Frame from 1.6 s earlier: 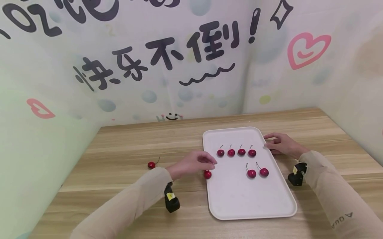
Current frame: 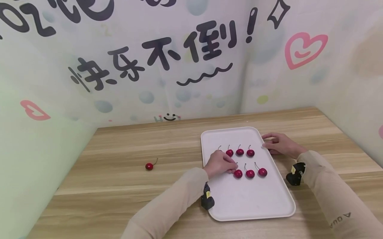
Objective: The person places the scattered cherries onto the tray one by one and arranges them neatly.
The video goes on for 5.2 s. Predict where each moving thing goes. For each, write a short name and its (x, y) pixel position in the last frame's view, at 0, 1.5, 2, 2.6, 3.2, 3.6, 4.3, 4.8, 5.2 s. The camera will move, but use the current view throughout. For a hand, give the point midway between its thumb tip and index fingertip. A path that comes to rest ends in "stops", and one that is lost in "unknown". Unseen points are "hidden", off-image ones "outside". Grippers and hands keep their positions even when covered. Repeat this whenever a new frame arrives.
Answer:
left hand: (236, 166) (235, 166) (235, 166) (235, 167) (226, 161) (210, 166) (168, 154) (160, 156) (159, 161)

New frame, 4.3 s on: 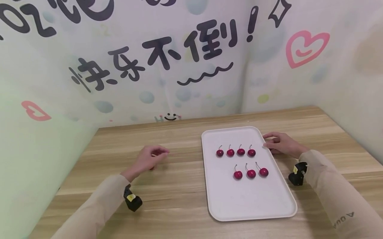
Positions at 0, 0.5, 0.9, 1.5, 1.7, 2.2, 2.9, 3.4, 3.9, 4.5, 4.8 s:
red cherry with stem: (151, 168) (151, 168) (151, 166) (151, 163) (151, 161) (151, 161) (156, 168) (159, 173) (172, 173) (200, 177) (209, 179)
left hand: (168, 154) (160, 156) (160, 161) (159, 162) (160, 163) (160, 163) (162, 161) (168, 163) (180, 162) (203, 165) (212, 165)

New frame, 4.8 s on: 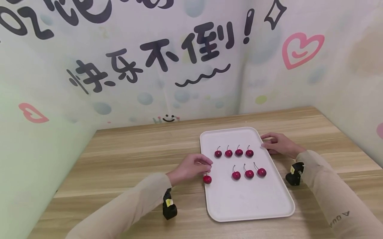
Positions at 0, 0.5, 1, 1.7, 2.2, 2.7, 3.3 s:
red cherry with stem: (207, 179) (218, 176) stops
left hand: (211, 166) (219, 163) (221, 165) stops

